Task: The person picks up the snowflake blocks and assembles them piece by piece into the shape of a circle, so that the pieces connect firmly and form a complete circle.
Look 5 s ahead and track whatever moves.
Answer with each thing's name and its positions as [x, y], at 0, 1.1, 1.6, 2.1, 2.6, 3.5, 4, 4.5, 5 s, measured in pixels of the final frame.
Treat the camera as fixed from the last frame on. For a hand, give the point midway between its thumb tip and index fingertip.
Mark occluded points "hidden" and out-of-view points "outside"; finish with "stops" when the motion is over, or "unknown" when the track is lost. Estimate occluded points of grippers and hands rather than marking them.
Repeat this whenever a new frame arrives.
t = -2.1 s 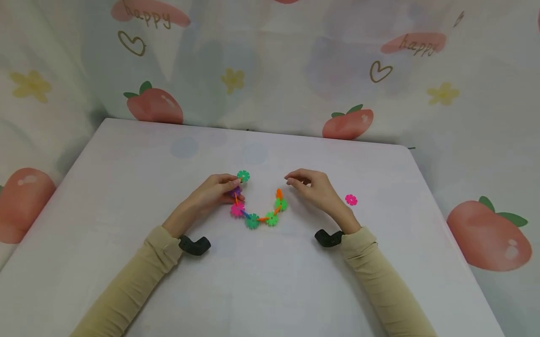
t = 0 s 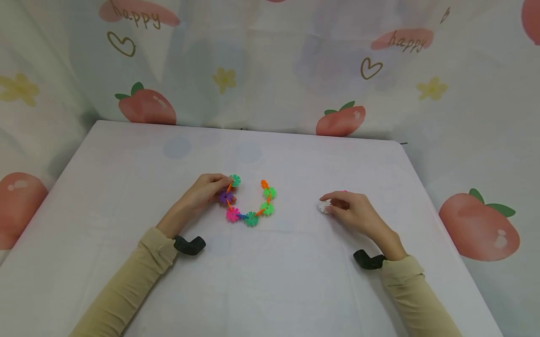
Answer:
multicolored chain of snowflake blocks: [251, 219] [250, 219] [250, 219] [250, 220] [249, 221] [240, 228] [240, 225] [245, 220] [245, 222]
white snowflake block: [323, 206] [273, 182] [251, 178] [245, 179] [244, 181] [244, 180] [237, 177] stops
right hand: [333, 205] [285, 182] [263, 178] [256, 178] [255, 180] [256, 178] [297, 168] [344, 173] [356, 187]

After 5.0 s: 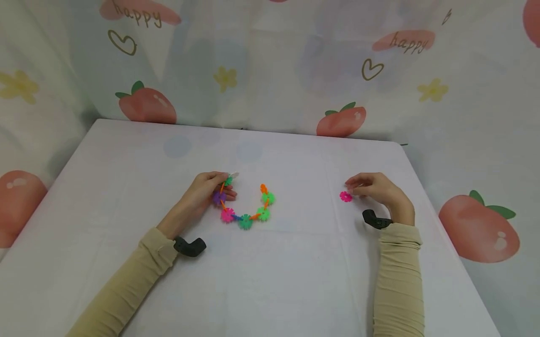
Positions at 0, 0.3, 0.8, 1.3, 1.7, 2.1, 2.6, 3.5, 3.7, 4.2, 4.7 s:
pink snowflake block: [346, 196] [344, 195] [336, 189] [315, 181] [297, 177] [281, 174] [259, 173] [243, 176] stops
right hand: [356, 188] [354, 195] [346, 190] [324, 178] [308, 174] [291, 171] [270, 169] [253, 172] [252, 173] [262, 174] [266, 185]

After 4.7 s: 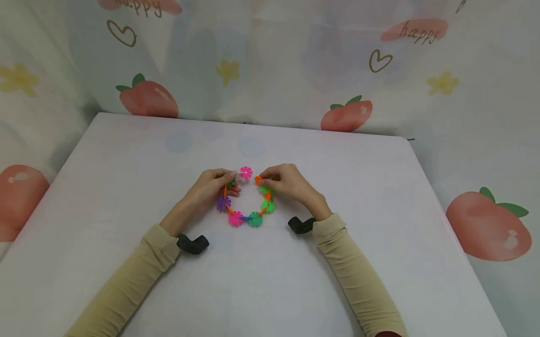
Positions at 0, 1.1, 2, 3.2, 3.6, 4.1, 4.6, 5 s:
white snowflake block: [238, 175] [237, 176] [237, 177] hidden [252, 181] [255, 181] [261, 175] [261, 175]
pink snowflake block: [246, 172] [245, 175] [246, 175] [254, 180] [262, 179] [265, 181] [270, 175] [270, 175]
left hand: [247, 176] [248, 176] [250, 176] [258, 182] [240, 199] [244, 195] [248, 184] [248, 182]

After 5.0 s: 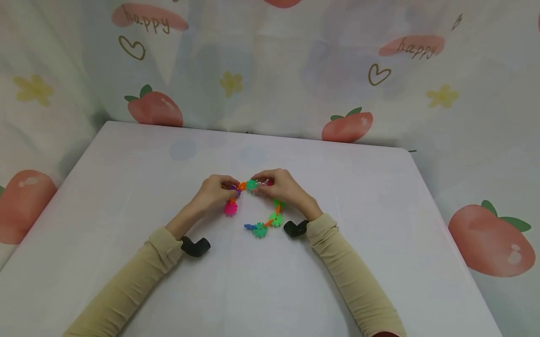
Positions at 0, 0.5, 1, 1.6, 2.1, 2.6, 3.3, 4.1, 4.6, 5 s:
multicolored chain of snowflake blocks: [260, 229] [265, 232] [268, 232] [276, 227] [275, 224] [270, 224] [264, 225] stops
right hand: [263, 186] [264, 188] [265, 189] [280, 194] [281, 226] [275, 223] [269, 221] stops

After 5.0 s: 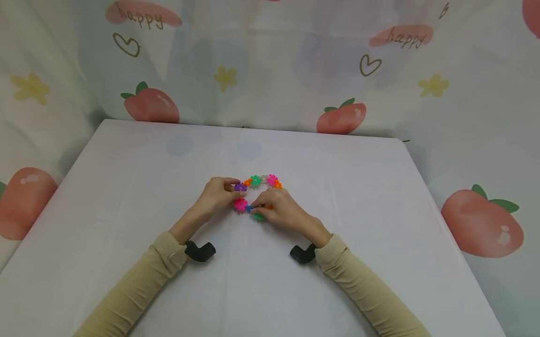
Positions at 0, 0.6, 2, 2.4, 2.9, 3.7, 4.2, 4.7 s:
multicolored chain of snowflake blocks: [258, 216] [273, 218] [274, 224] [274, 224] [274, 225] [275, 223] [257, 223] [255, 225]
right hand: [262, 211] [270, 207] [270, 184] [271, 184] [265, 189] [271, 183] [265, 184] [264, 185]

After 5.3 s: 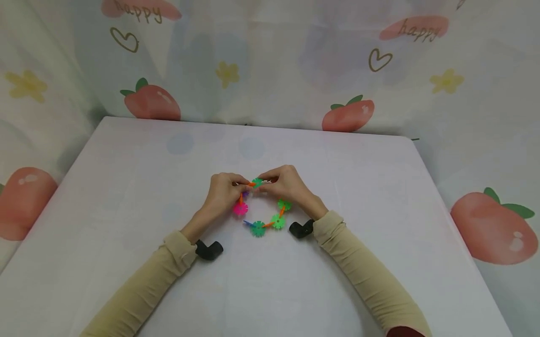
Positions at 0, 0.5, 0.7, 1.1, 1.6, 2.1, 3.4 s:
right hand: [267, 185] [267, 188] [266, 186] [275, 185] [267, 219] [262, 222] [261, 215]

